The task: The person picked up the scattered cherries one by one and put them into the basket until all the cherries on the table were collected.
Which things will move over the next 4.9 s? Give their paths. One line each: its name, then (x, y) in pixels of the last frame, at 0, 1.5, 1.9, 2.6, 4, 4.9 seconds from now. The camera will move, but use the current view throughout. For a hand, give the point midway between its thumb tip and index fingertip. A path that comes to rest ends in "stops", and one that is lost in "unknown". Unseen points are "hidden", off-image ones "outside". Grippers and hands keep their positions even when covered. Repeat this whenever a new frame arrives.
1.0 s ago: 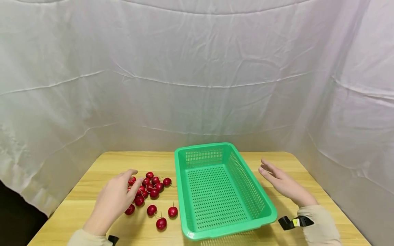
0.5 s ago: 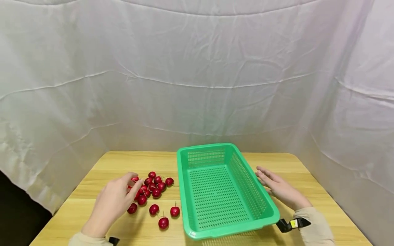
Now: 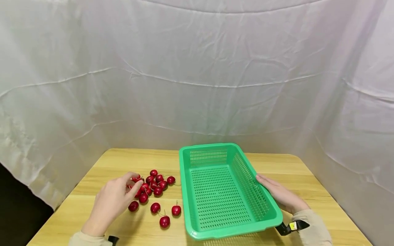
red cherry: (176, 210) (176, 210) (176, 210) (176, 210) (179, 214) (170, 205)
left hand: (143, 181) (159, 200) (167, 205) (175, 203) (173, 209) (170, 202)

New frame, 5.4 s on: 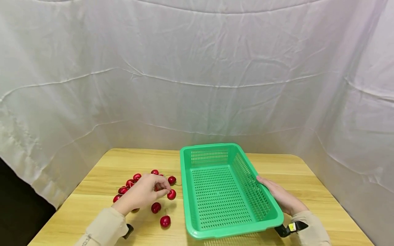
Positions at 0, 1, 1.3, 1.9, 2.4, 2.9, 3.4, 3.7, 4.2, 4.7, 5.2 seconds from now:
red cherry: (171, 194) (181, 173) (189, 172) (203, 181) (208, 188) (207, 191) (215, 198) stops
left hand: (170, 192) (179, 172) (188, 172) (204, 179) (209, 185) (209, 187) (210, 186) (210, 184) (202, 180) (183, 184) (167, 201)

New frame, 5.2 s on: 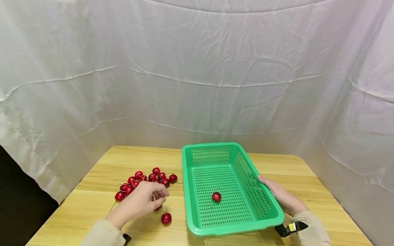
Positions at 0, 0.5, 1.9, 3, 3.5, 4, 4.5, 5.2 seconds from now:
red cherry: (166, 219) (166, 219) (170, 217) (172, 210) (172, 208) (172, 206) (173, 204) (172, 202)
left hand: (168, 199) (168, 210) (168, 214) (167, 209) (165, 208) (166, 206) (166, 204) (166, 201)

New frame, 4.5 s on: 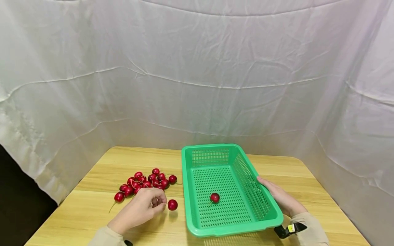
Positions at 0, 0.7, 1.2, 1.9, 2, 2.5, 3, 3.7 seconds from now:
red cherry: (172, 204) (172, 203) (171, 201) (174, 190) (175, 187) (188, 177) (200, 178) (203, 181)
red cherry: hidden (159, 209) (157, 218) stops
left hand: (166, 205) (166, 202) (166, 200) (168, 190) (169, 187) (183, 176) (196, 175) (200, 174)

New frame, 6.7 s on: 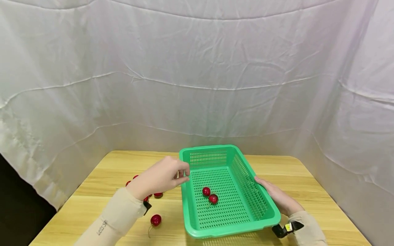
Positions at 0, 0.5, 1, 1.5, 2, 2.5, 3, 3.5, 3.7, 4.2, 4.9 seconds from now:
red cherry: (156, 220) (156, 220) (156, 220) (156, 220) (156, 220) (156, 220) (158, 220) (157, 221) (157, 221) (156, 221) (158, 211)
left hand: (189, 181) (179, 198) (170, 218) (158, 227) (154, 228) (154, 232) (153, 236) (148, 231) (149, 231) (151, 230) (154, 218)

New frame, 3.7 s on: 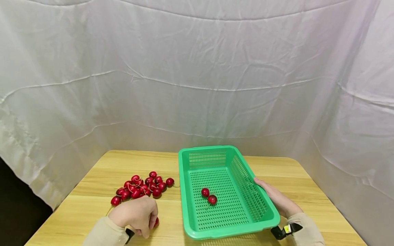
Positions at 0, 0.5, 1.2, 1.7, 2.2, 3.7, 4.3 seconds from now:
red cherry: (156, 222) (154, 222) (157, 212) (164, 189) (178, 172) (197, 176) (199, 183)
left hand: (147, 232) (149, 231) (152, 218) (163, 196) (178, 179) (199, 177) (199, 182)
right hand: (254, 179) (253, 179) (254, 180) (255, 179) (257, 183) (260, 192) (260, 192)

